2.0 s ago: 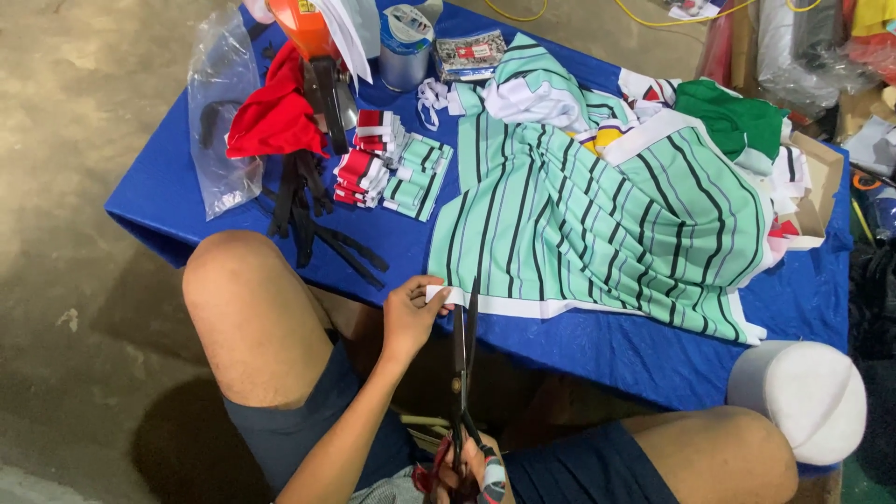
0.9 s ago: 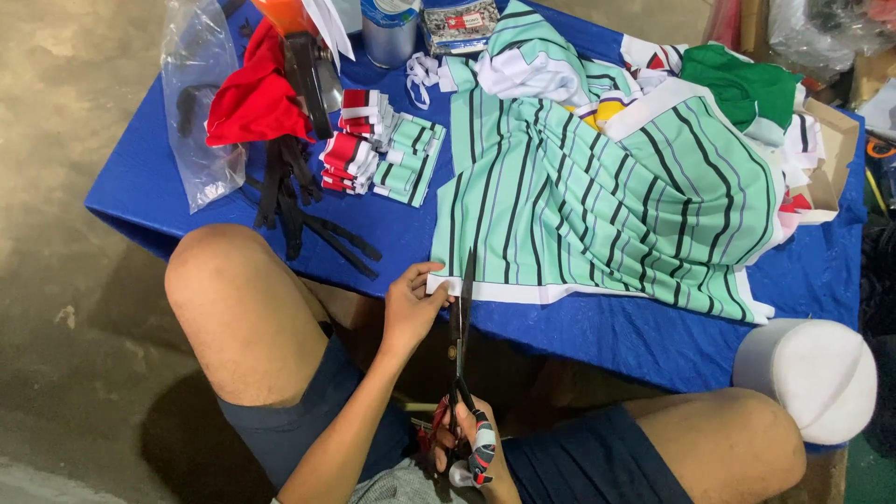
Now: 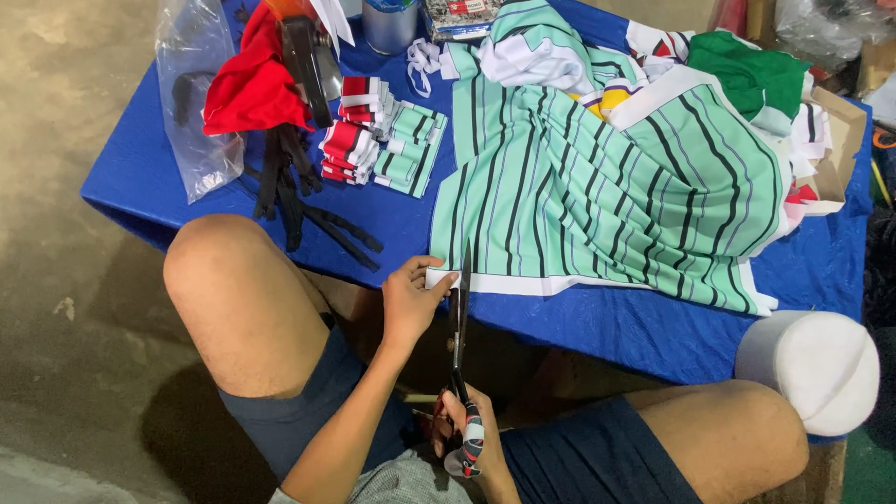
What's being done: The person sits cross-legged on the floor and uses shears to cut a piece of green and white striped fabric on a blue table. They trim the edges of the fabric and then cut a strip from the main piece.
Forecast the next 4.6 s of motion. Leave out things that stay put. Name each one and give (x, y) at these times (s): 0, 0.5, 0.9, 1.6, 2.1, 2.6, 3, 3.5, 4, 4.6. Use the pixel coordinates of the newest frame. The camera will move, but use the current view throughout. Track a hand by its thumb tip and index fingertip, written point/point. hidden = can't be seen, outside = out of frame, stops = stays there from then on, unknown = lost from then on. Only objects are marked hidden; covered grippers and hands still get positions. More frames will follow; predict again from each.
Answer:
large black tailor's shears: (456, 344) (456, 346) (456, 343) (455, 344) (455, 343) (456, 339) (455, 339) (455, 339) (456, 338) (534, 386)
left hand: (455, 275)/(444, 267) (453, 277)/(445, 266) (451, 276)/(445, 265) (451, 277)/(445, 265) (452, 276)/(444, 265) (451, 277)/(444, 264) (451, 277)/(445, 264) (451, 277)/(445, 265) (451, 277)/(445, 263) (438, 247)/(443, 239)
right hand: (440, 391)/(444, 420) (443, 390)/(441, 420) (441, 387)/(442, 424) (435, 388)/(443, 420) (434, 390)/(441, 417) (444, 384)/(447, 416) (440, 381)/(447, 413) (439, 382)/(445, 412) (438, 382)/(448, 414) (568, 485)/(532, 481)

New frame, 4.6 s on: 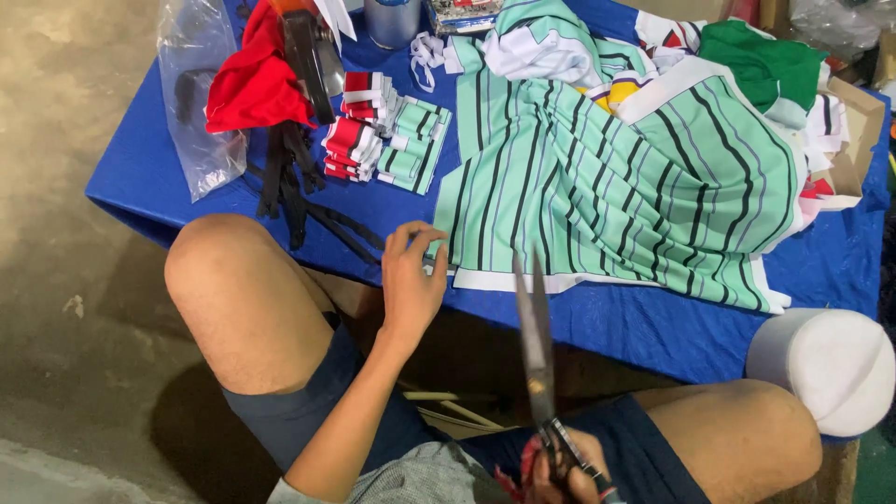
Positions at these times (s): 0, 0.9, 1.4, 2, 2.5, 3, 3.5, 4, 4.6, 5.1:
large black tailor's shears: (539, 385) (626, 164) (530, 309) (495, 310) (504, 300) (496, 281) (498, 276) (495, 279) (513, 285) (519, 292)
mint green striped fabric: (616, 185) (640, 165) (641, 174) (637, 173) (635, 170) (633, 170) (637, 171) (635, 172) (656, 169) (670, 173)
left hand: (441, 244)/(447, 236) (551, 182)/(532, 135) (485, 211)/(471, 206) (483, 209)/(471, 207) (485, 214)/(477, 214) (486, 215)/(478, 216) (491, 214)/(475, 216) (490, 213)/(479, 210) (517, 213)/(520, 199) (522, 219)/(513, 230)
right hand: (573, 486)/(537, 482) (636, 197)/(612, 218) (544, 352)/(516, 374) (496, 348)/(480, 381) (509, 339)/(492, 369) (498, 317)/(485, 349) (517, 314)/(492, 337) (509, 315)/(485, 332) (513, 348)/(504, 359) (527, 357)/(511, 367)

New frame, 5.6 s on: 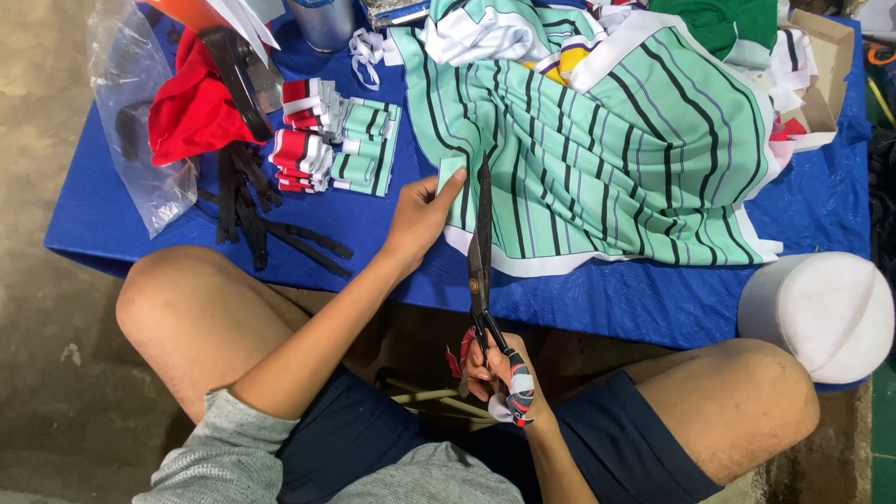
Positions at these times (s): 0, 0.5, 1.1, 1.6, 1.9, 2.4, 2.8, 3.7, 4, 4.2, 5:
left hand: (461, 174)/(427, 207) (446, 155)/(427, 192) (419, 171)/(425, 206) (422, 171)/(424, 211) (425, 175)/(426, 214) (424, 175)/(425, 215) (422, 175)/(422, 216) (440, 181)/(436, 221) (444, 188)/(443, 225) (446, 190)/(451, 225) (442, 193)/(464, 198)
right hand: (486, 347)/(480, 365) (479, 354)/(474, 370) (483, 358)/(474, 372) (483, 358)/(479, 372) (481, 355)/(483, 375) (479, 353)/(483, 374) (473, 351)/(479, 371) (493, 365)/(485, 379) (492, 365)/(483, 376) (492, 364)/(483, 375) (489, 356)/(485, 375)

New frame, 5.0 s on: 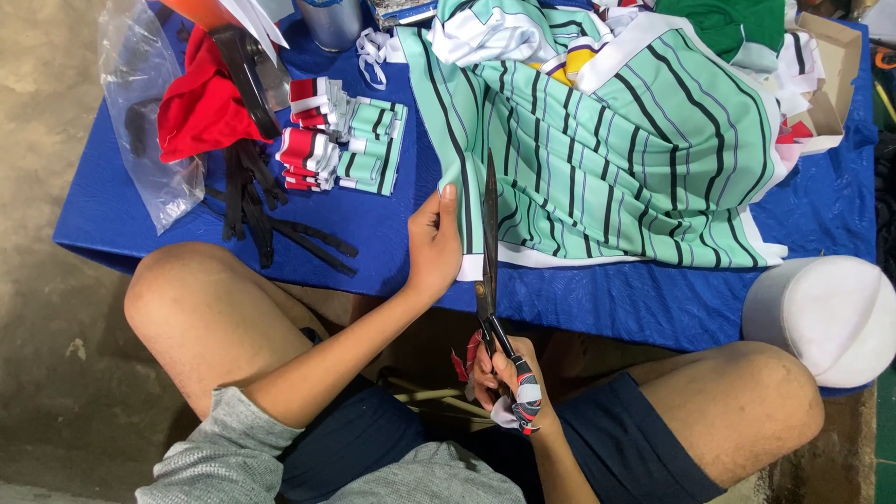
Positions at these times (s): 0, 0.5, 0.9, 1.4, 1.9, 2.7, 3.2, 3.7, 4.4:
left hand: (448, 192)/(469, 197) (444, 185)/(439, 228) (451, 163)/(455, 170) (443, 175)/(438, 214) (447, 180)/(437, 220) (446, 182)/(442, 220) (445, 183)/(461, 170) (444, 183)/(465, 192) (449, 187)/(452, 220)

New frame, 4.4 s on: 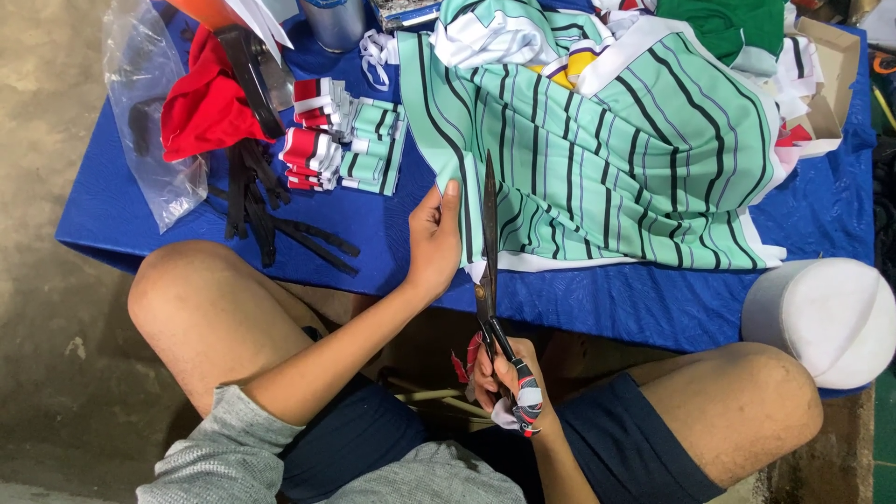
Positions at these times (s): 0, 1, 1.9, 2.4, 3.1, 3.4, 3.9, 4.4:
left hand: (451, 187)/(455, 220) (439, 165)/(437, 195) (442, 180)/(452, 197) (442, 181)/(452, 199) (441, 181)/(455, 192) (437, 178)/(453, 187) (450, 188)/(465, 186) (452, 187)/(465, 190)

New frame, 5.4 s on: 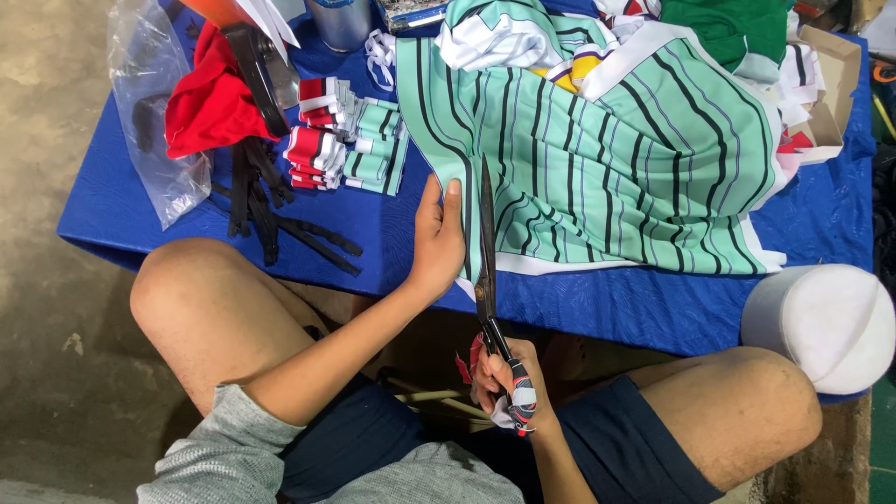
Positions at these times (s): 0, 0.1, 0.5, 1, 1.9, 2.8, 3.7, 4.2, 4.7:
left hand: (452, 188)/(435, 171) (452, 188)/(434, 171) (451, 188)/(434, 170) (450, 177)/(463, 192) (464, 179)/(460, 189) (472, 187)/(479, 182) (461, 178)/(470, 192) (457, 173)/(459, 174) (465, 183)/(467, 192)

